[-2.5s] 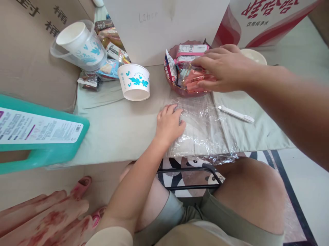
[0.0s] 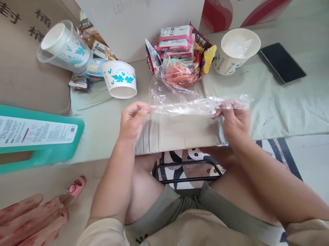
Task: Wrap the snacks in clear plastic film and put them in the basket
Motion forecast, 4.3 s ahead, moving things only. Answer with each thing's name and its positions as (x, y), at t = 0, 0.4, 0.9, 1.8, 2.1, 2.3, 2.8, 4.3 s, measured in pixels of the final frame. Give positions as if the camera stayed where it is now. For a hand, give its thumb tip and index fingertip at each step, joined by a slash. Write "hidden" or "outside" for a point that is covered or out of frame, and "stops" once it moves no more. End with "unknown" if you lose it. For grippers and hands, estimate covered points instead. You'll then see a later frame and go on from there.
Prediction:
clear plastic film: (186, 105) (182, 109) (184, 109) (172, 125) (173, 130) (171, 139) (176, 138) (183, 114)
left hand: (149, 107)/(149, 113) (138, 101)/(141, 113) (143, 96)/(147, 110) (152, 100)/(152, 110) (149, 104)/(151, 113) (152, 107)/(151, 117) (164, 116)/(156, 116) (177, 112)/(175, 104)
right hand: (222, 101)/(217, 111) (225, 96)/(213, 110) (226, 97)/(215, 110) (211, 140)/(192, 128) (207, 155)/(192, 148) (211, 170)/(193, 162) (173, 123)/(174, 120) (188, 110)/(191, 111)

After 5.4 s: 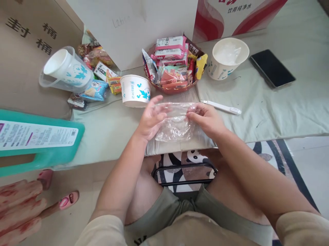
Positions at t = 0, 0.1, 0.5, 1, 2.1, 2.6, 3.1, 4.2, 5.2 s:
orange snack packets: (172, 75) (172, 75) (172, 75) (172, 75) (172, 75) (172, 75) (172, 75) (172, 75) (253, 34)
clear plastic film: (176, 121) (179, 117) (181, 112) (194, 105) (233, 44) (232, 61) (238, 64) (234, 61) hidden
red basket of snacks: (172, 66) (172, 66) (172, 66) (172, 66) (172, 66) (172, 66) (172, 66) (172, 69) (239, 33)
cream paper cup with small print: (227, 58) (227, 58) (227, 58) (227, 58) (227, 58) (232, 62) (237, 62) (234, 63) (314, 23)
left hand: (170, 118)/(166, 102) (173, 120)/(174, 110) (169, 111)/(167, 108) (173, 106)/(173, 102) (226, 41)/(235, 20) (228, 63)/(236, 55) (225, 69)/(238, 64) (150, 73)/(154, 70) (214, 42)/(226, 37)
right hand: (185, 115)/(188, 111) (188, 111)/(191, 111) (197, 110)/(194, 105) (205, 107)/(207, 104) (255, 71)/(254, 71) (251, 70)/(251, 71) (249, 68)/(250, 69) (238, 78)/(240, 69) (316, 26)/(313, 27)

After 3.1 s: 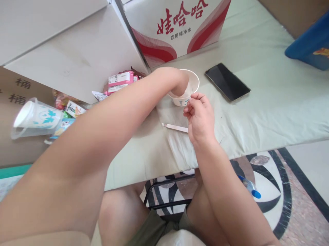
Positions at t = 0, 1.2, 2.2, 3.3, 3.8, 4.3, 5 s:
orange snack packets: (123, 115) (123, 115) (179, 72) hidden hidden hidden hidden
clear plastic film: (189, 89) (178, 91) hidden hidden hidden hidden hidden
red basket of snacks: (122, 85) (128, 102) (175, 66) (260, 20) (242, 11) stops
cream paper cup with small print: (185, 89) (180, 91) (254, 38) outside outside hidden hidden
clear plastic bowl: (37, 123) (37, 123) (37, 123) (37, 123) (37, 123) (37, 123) (20, 129)
paper cup with blue swirl print: (35, 116) (35, 116) (35, 116) (35, 116) (35, 116) (35, 116) (28, 112)
left hand: (179, 94)/(187, 91) (108, 111)/(111, 108) (153, 79)/(159, 75) (251, 29)/(248, 34) (244, 29)/(247, 54) (36, 186)/(49, 221) (21, 162)/(43, 172)
right hand: (189, 100)/(192, 99) (186, 106)/(186, 98) (257, 41)/(255, 40) (249, 55)/(268, 30) (231, 48)/(227, 47) (109, 139)/(117, 138) (51, 122)/(38, 125)

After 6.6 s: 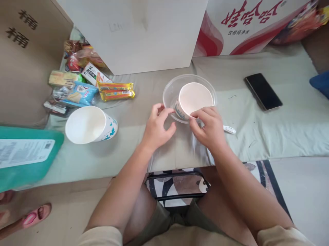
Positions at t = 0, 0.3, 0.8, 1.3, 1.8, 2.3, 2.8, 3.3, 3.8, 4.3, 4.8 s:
clear plastic bowl: (188, 98) (181, 95) (197, 89) stops
paper cup with blue swirl print: (194, 101) (222, 74) (227, 79) (157, 112) (160, 95) stops
yellow snack sticks: (117, 91) (117, 91) (117, 91) (117, 91) (117, 91) (117, 91) (110, 93) (143, 111) (186, 134) (188, 126) (179, 139)
clear plastic film: (117, 91) (117, 91) (117, 91) (117, 91) (117, 91) (117, 91) (110, 93) (143, 110) (185, 132) (188, 125) (179, 139)
left hand: (171, 121)/(174, 111) (169, 115)/(172, 111) (179, 121)/(179, 107) (145, 120)/(139, 109) (152, 111)/(146, 103) (109, 108)/(113, 109) (108, 117)/(106, 126) (93, 113)/(100, 127) (186, 134)/(183, 116) (199, 150)/(190, 118) (187, 153)/(181, 116)
right hand: (193, 116)/(191, 120) (229, 101)/(219, 98) (239, 111)/(229, 103) (165, 129)/(153, 126) (202, 111)/(197, 106) (176, 127)/(170, 123) (120, 97)/(108, 88) unknown

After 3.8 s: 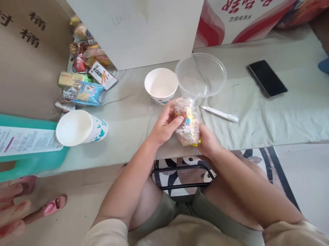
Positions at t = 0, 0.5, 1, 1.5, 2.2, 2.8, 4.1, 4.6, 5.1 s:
yellow snack sticks: (187, 122) (190, 115) (181, 128) (175, 123) (178, 115) (151, 107) (178, 121) (177, 123) (177, 124)
clear plastic film: (186, 120) (190, 114) (181, 128) (176, 123) (178, 116) (152, 107) (184, 121) (180, 125) (173, 140)
white utility knife: (220, 113) (220, 113) (220, 113) (215, 112) (194, 131) (188, 135) (220, 112) stops
left hand: (187, 119)/(184, 103) (200, 133)/(191, 105) (189, 139)/(182, 104) (181, 122)/(179, 113) (184, 125)/(182, 120) (151, 114)/(142, 109) (146, 117)/(147, 106) (155, 118)/(157, 122) (152, 132)/(144, 139)
right hand: (189, 123)/(184, 124) (197, 116)/(198, 120) (184, 120)/(179, 116) (212, 115)/(215, 106) (190, 125)/(187, 135) (188, 137)/(194, 146) (227, 117)/(219, 116) (205, 121)/(199, 123) (196, 138)/(192, 138)

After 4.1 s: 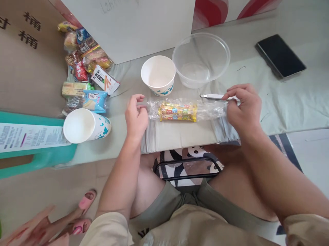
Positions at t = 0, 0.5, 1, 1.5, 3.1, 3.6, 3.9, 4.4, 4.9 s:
yellow snack sticks: (178, 111) (177, 113) (177, 115) (170, 113) (200, 66) stops
clear plastic film: (185, 111) (180, 115) (174, 131) (171, 127) (170, 119) (170, 119) (174, 115) (178, 119) (173, 116)
left hand: (145, 109)/(146, 98) (153, 109)/(155, 113) (152, 124)/(145, 131) (154, 121)/(151, 125) (126, 114)/(125, 120) (126, 112)/(127, 105) (150, 130)/(151, 125) (150, 116)/(151, 122) (149, 117)/(139, 105)
right hand: (231, 103)/(221, 103) (206, 108)/(199, 111) (197, 128)/(194, 128) (182, 122)/(176, 115) (188, 129)/(187, 102) (187, 142)/(184, 143) (201, 120)/(201, 123) (212, 109)/(209, 111) (209, 113)/(215, 98)

